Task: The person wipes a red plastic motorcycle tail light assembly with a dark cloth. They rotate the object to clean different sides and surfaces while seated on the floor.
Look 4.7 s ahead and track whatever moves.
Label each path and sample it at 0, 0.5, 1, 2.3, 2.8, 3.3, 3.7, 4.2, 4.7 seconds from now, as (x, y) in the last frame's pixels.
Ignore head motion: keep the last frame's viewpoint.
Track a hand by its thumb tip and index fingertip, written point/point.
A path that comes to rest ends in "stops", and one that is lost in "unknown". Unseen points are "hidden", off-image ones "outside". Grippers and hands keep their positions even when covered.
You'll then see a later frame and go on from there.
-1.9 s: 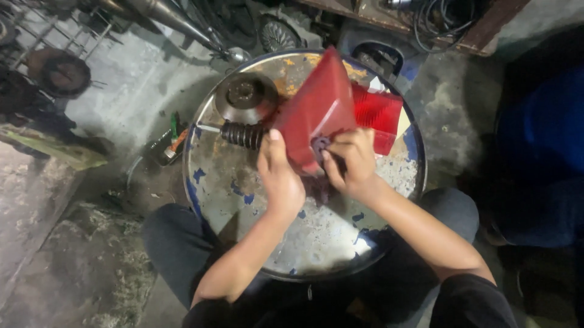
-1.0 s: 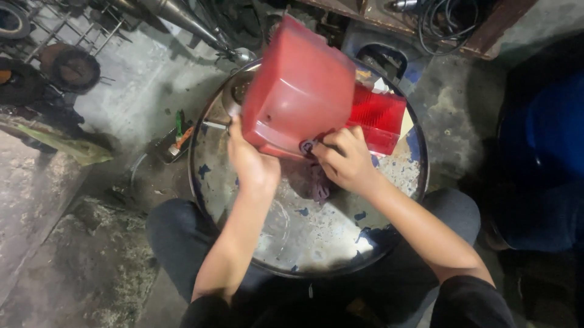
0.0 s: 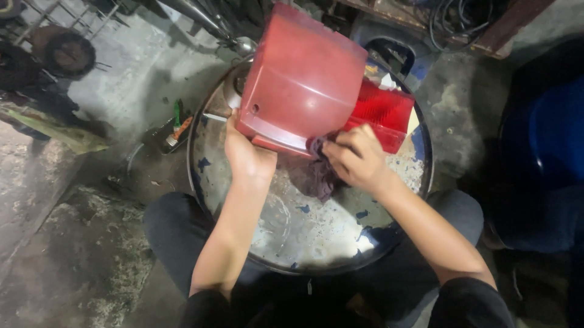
red plastic tail light housing: (301, 84) (308, 96) (304, 109) (318, 117) (317, 128) (322, 130) (317, 128) (316, 124) (304, 117)
dark purple cloth: (320, 169) (328, 168) (349, 164) (333, 176) (341, 172) (334, 171) (335, 171) (326, 168) (323, 167)
left hand: (230, 112)/(244, 104) (241, 111)/(253, 107) (239, 105)/(246, 106) (254, 105)/(262, 116) (266, 108)/(279, 120) (274, 128)/(283, 156) (276, 131)/(282, 160) (274, 131)/(279, 160) (263, 126)/(272, 152)
right hand: (328, 148)/(326, 144) (348, 136)/(343, 131) (378, 105)/(371, 108) (337, 141)/(333, 138) (371, 119)/(371, 116) (346, 130)/(358, 130) (350, 123)/(361, 127) (328, 143)/(331, 141) (336, 143)/(323, 136)

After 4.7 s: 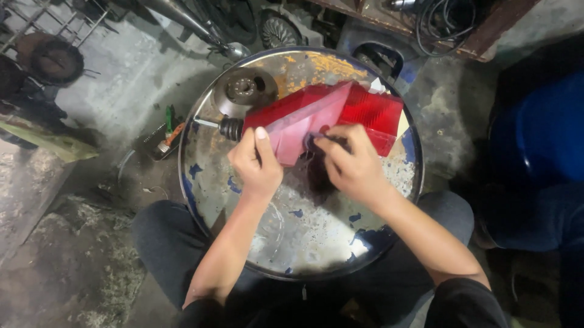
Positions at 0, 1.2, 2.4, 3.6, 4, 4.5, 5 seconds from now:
red plastic tail light housing: (297, 120) (308, 128) (309, 131) (307, 125) stops
dark purple cloth: (316, 170) (311, 182) (318, 184) (322, 178) (314, 182) (316, 177) (318, 176)
left hand: (255, 129)/(265, 156) (283, 136)/(281, 168) (276, 138)/(279, 170) (260, 134)/(270, 164) stops
right hand: (328, 146)/(315, 139) (315, 162)/(312, 156) (320, 157)/(318, 154) (333, 153)/(321, 141) (318, 166)/(306, 156) (325, 157)/(313, 147) (330, 155)/(317, 142)

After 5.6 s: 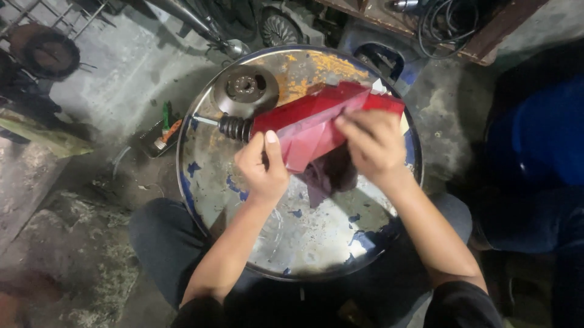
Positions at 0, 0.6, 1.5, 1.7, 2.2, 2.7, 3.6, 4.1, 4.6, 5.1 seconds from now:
red plastic tail light housing: (308, 124) (309, 130) (307, 131) (307, 132) (295, 136) (297, 134) (302, 129) (301, 120) (300, 111) (304, 113)
dark purple cloth: (328, 175) (332, 174) (315, 188) (312, 186) (324, 180) (327, 173) (323, 176) (329, 178) (335, 175) (331, 183)
left hand: (267, 132)/(274, 163) (272, 134)/(274, 165) (276, 159)/(305, 161) (280, 160)/(309, 153) (277, 152)/(303, 138) (244, 137)/(275, 144) (230, 119)/(243, 137) (237, 113)/(241, 123) (234, 118)/(235, 127) (239, 121)/(249, 120)
right hand: (351, 129)/(335, 119) (363, 119)/(356, 107) (324, 161)/(314, 151) (319, 166)/(308, 166) (333, 131)/(327, 124) (355, 116)/(357, 109) (347, 147)/(347, 149) (368, 119)/(360, 118) (371, 119)/(366, 115) (358, 135)/(353, 134)

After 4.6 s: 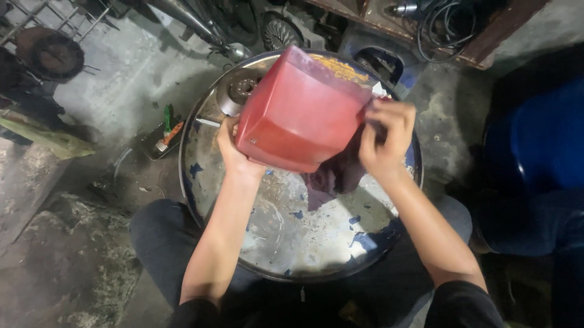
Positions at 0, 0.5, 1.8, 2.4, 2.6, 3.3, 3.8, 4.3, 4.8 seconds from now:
red plastic tail light housing: (301, 111) (304, 113) (278, 88) (288, 89) (288, 90) (322, 114) (318, 116) (310, 121) (310, 126)
dark purple cloth: (335, 173) (331, 181) (317, 175) (313, 172) (314, 173) (311, 180) (309, 183) (329, 180) (325, 186)
left hand: (236, 117)/(237, 126) (241, 121)/(251, 119) (210, 112)/(230, 102) (218, 114)/(236, 109) (219, 114)/(238, 112) (261, 128)/(281, 131) (260, 133)/(277, 158) (285, 137)/(287, 169) (285, 139)/(287, 171)
right hand: (371, 118)/(366, 113) (357, 134)/(353, 132) (331, 142)/(321, 138) (318, 152)/(313, 145) (321, 156)/(314, 149) (318, 164)/(312, 159) (321, 168)/(318, 159) (358, 139)/(352, 132) (343, 154)/(334, 150)

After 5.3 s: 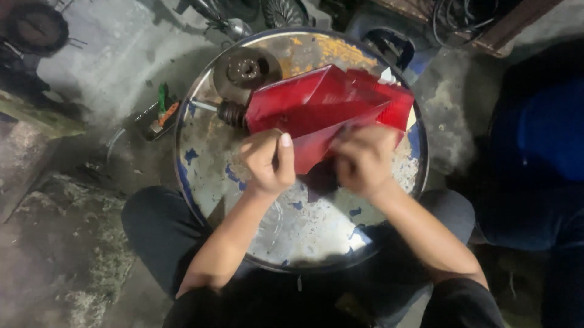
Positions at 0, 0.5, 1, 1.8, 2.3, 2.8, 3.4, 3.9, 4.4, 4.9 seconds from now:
red plastic tail light housing: (312, 114) (312, 113) (313, 115) (309, 113) (309, 114) (304, 116) (311, 122) (310, 119) (314, 111) (321, 96)
left hand: (285, 131)/(285, 159) (284, 128)/(284, 159) (287, 131)/(285, 162) (290, 130)/(286, 162) (290, 129)/(287, 161) (290, 127)/(284, 159) (285, 120)/(283, 159) (280, 118)/(277, 158) (271, 107)/(276, 145) (265, 85)/(276, 105)
right hand: (342, 149)/(333, 142) (328, 158)/(322, 154) (329, 159)/(320, 155) (361, 124)/(351, 121) (344, 148)/(337, 143) (344, 131)/(340, 125) (326, 151)/(322, 145) (326, 149)/(317, 147) (332, 143)/(326, 136) (339, 127)/(334, 123)

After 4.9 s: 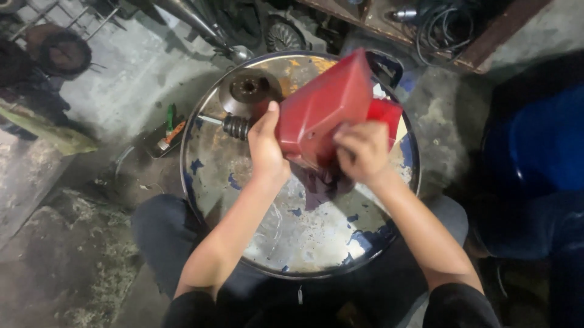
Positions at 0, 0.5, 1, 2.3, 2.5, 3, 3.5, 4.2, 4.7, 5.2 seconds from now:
red plastic tail light housing: (325, 111) (323, 131) (312, 120) (316, 125) (315, 125) (309, 132) (309, 130) (327, 134) (339, 130) (315, 112)
dark purple cloth: (326, 181) (331, 175) (333, 177) (332, 182) (336, 179) (328, 183) (320, 180) (330, 179) (339, 178) (335, 177)
left hand: (276, 101)/(285, 119) (282, 113)/(281, 143) (295, 134)/(283, 165) (309, 142)/(293, 171) (309, 142)/(296, 171) (287, 135)/(288, 164) (262, 127)/(276, 125) (280, 133)/(284, 127) (315, 139)/(317, 149) (321, 140)/(313, 155)
right hand: (342, 140)/(337, 136) (355, 139)/(357, 131) (360, 130)/(356, 122) (344, 143)/(341, 133) (357, 128)/(360, 119) (340, 145)/(341, 139) (328, 159)/(322, 157) (348, 143)/(343, 136) (352, 147)/(350, 134) (353, 133)/(352, 122)

